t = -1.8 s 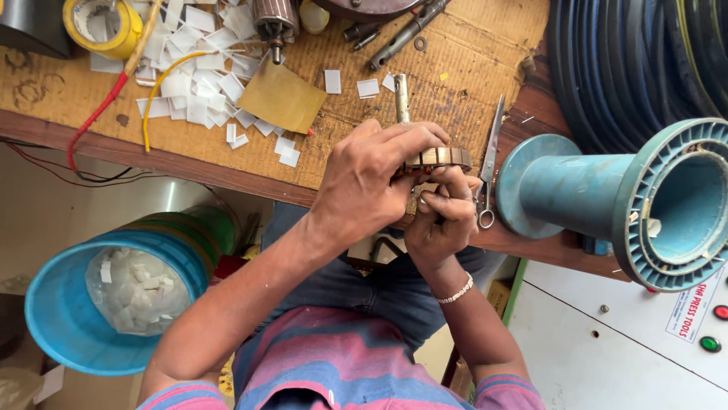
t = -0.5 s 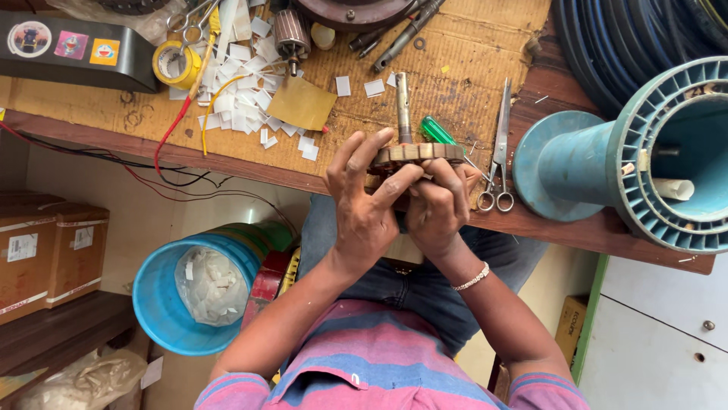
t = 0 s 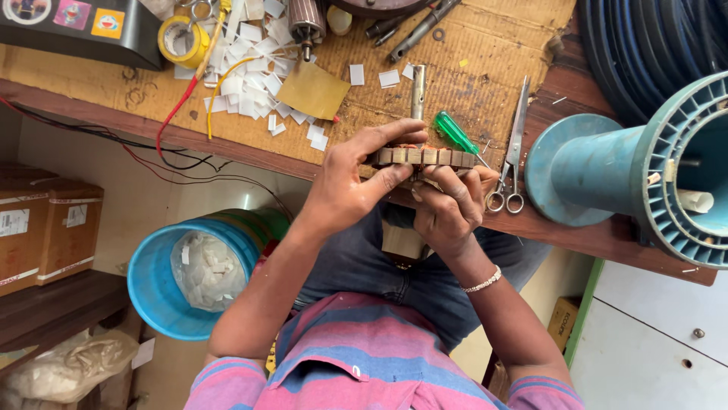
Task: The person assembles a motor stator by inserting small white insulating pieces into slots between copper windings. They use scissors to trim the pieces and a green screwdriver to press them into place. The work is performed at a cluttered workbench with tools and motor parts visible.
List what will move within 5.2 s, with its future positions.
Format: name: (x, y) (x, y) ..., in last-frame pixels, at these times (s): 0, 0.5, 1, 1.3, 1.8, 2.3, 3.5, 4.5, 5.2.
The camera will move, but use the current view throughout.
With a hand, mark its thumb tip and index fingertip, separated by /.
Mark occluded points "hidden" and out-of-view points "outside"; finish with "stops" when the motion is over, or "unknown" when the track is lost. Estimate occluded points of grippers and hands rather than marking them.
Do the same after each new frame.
motor stator with shaft and copper windings: (419, 157) (430, 149) (427, 136) (435, 143) (432, 141) (427, 144) (421, 154) (426, 171) (429, 186)
small folded white insulating piece: hidden hidden hidden (485, 164) (468, 160) (450, 155) (452, 162) (426, 184) hidden
left hand: (407, 170)/(419, 120) (425, 165)/(428, 139) (427, 154)/(434, 115) (433, 160)/(436, 120) (440, 161)/(440, 123) (439, 163)/(438, 122) (441, 167)/(439, 127) (424, 199)/(426, 149) (431, 203)/(428, 169)
right hand: (418, 181)/(420, 188) (428, 177)/(434, 181) (426, 176)/(435, 174) (482, 158)/(499, 156) (470, 159)/(465, 153) (456, 155)/(463, 153) (450, 166)/(446, 162) (426, 196)/(442, 149) (435, 203)/(441, 168)

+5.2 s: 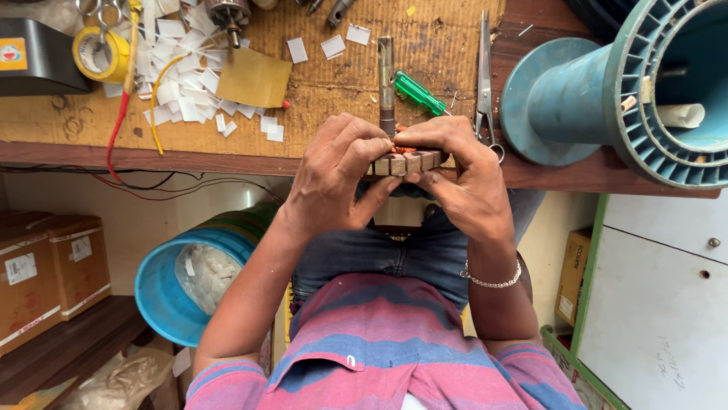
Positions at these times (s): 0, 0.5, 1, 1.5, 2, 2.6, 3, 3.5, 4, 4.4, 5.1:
motor stator with shaft and copper windings: (394, 162) (390, 169) (391, 168) (387, 172) (390, 171) (391, 171) (385, 161) (379, 129) (389, 122) (387, 133) (408, 128)
small folded white insulating piece: hidden hidden hidden hidden hidden hidden (382, 150) (374, 122) (387, 132) hidden hidden
left hand: (400, 179)/(385, 145) (391, 190)/(391, 156) (403, 198)/(379, 158) (394, 194)/(370, 171) (399, 193)/(382, 179) (404, 200)/(383, 182) (395, 173)/(365, 156) (378, 142)/(372, 109) (391, 138)/(380, 101) (391, 144)/(381, 118) (393, 146)/(403, 99)
right hand: (406, 177)/(403, 139) (406, 188)/(406, 144) (408, 189)/(410, 157) (402, 201)/(403, 166) (399, 199)/(408, 167) (402, 198)/(410, 170) (398, 178)/(408, 140) (395, 139)/(402, 108) (401, 131)/(410, 103) (399, 135)/(409, 109) (462, 112)/(452, 86)

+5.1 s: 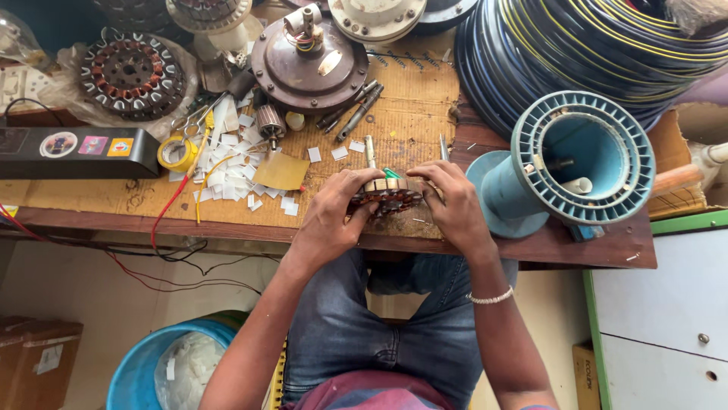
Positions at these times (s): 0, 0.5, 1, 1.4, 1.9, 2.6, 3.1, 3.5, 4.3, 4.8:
motor stator with shaft and copper windings: (384, 196) (377, 186) (383, 187) (385, 187) (404, 189) (389, 173) (380, 171) (377, 172) (374, 167) (371, 163)
green-handled screwdriver: (391, 173) (432, 161) (459, 205) (407, 206) (388, 241) (461, 225) (449, 201) (433, 184) (415, 162) (433, 158)
left hand: (374, 206)/(378, 172) (376, 197)/(368, 159) (374, 204)/(383, 171) (370, 169)/(373, 130) (404, 209)/(400, 173) (393, 177)/(394, 150) (382, 179)/(379, 159) (380, 178)/(380, 162) (378, 175)/(376, 153) (375, 172)/(368, 153)
right hand: (421, 189)/(412, 173) (426, 172)/(431, 142) (469, 214)/(484, 184) (405, 212)/(415, 193) (395, 242)/(410, 214) (472, 236)/(467, 217) (451, 217)/(477, 195) (434, 195)/(463, 179) (415, 175)/(435, 151) (439, 167)/(506, 133)

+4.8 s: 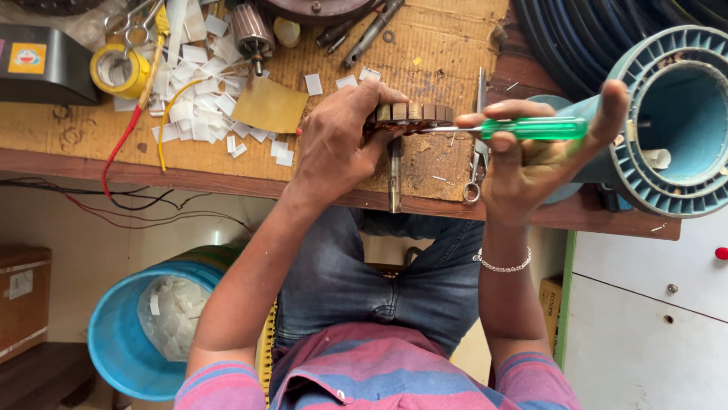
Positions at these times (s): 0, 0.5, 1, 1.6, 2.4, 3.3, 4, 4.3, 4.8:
motor stator with shaft and copper windings: (398, 116) (406, 115) (400, 109) (399, 85) (395, 114) (386, 106) (399, 119) (407, 126) (407, 124)
green-handled screwdriver: (514, 129) (510, 128) (492, 118) (477, 89) (508, 98) (479, 127) (444, 93) stops
left hand: (400, 127)/(397, 102) (395, 131)/(397, 102) (400, 135)/(418, 100) (406, 109)/(404, 79) (410, 114)/(406, 83) (408, 124)/(405, 91) (397, 126)/(416, 101) (395, 136)/(424, 102) (406, 135)/(423, 111)
right hand: (499, 133)/(608, 94) (488, 132)/(558, 98) (464, 117)/(528, 87) (451, 94)/(509, 64) (481, 102)/(593, 54) (453, 124)/(523, 99) (471, 91)/(480, 75) (429, 159)/(435, 141) (435, 153)/(424, 137)

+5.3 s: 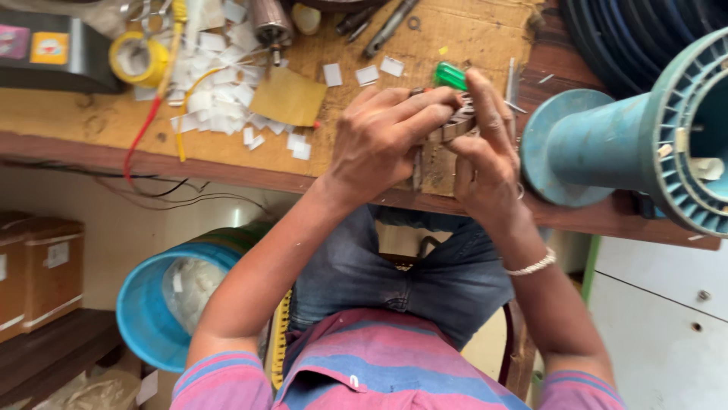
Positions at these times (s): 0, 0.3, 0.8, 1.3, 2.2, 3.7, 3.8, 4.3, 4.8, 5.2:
motor stator with shaft and copper windings: (427, 120) (403, 124) stops
steel scissors: (512, 93) (512, 93) (511, 146) (520, 174) (474, 224) (442, 251) (477, 236) (510, 141) (495, 146) (495, 146)
small white insulating piece: (301, 150) (301, 150) (303, 148) (299, 186) (432, 255) (430, 201) (426, 198) (395, 192) (421, 224) (424, 229)
left hand: (429, 132)/(447, 110) (431, 164)/(445, 86) (316, 180)/(303, 146) (298, 192)/(298, 187) (424, 251)/(431, 244) (427, 195)/(429, 195) (421, 191)/(423, 188) (388, 193)/(395, 180) (408, 225)/(411, 217) (418, 230)/(416, 220)
right hand: (457, 134)/(454, 140) (487, 166)/(488, 159) (509, 198)/(519, 194) (512, 228)/(527, 200) (438, 269)/(440, 243) (431, 303)/(417, 277) (444, 292)/(436, 254) (503, 187)/(519, 181) (421, 229)/(422, 211) (423, 224)/(432, 224)

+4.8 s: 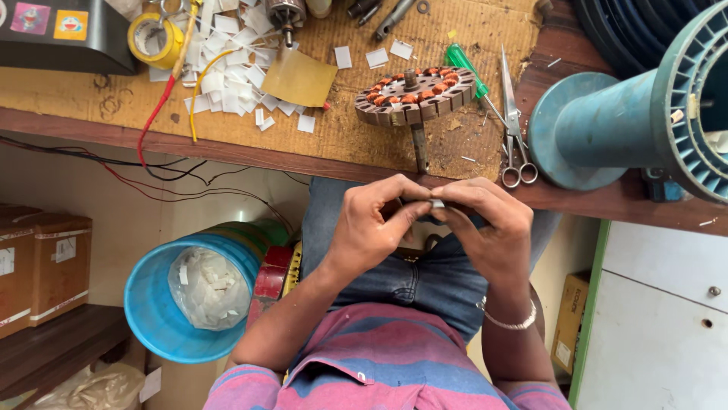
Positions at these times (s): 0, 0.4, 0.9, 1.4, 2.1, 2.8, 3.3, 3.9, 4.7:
small white insulating piece: (437, 204) (439, 208) (426, 203) (421, 210) (410, 219) (389, 253) (394, 227) (402, 250) (485, 201)
left hand: (423, 205)/(426, 196) (433, 210)/(432, 200) (421, 204)/(414, 200) (423, 211)/(418, 201) (406, 222)/(404, 215) (383, 257)/(376, 254) (387, 234)/(383, 231) (397, 257)/(398, 241) (434, 176)/(431, 99)
right hand: (436, 209)/(438, 189) (438, 204)/(448, 202) (429, 205)/(436, 195) (431, 223)/(433, 202) (405, 214)/(418, 217) (385, 247)/(393, 239) (394, 225)/(401, 220) (410, 240)/(407, 235) (496, 207)/(487, 190)

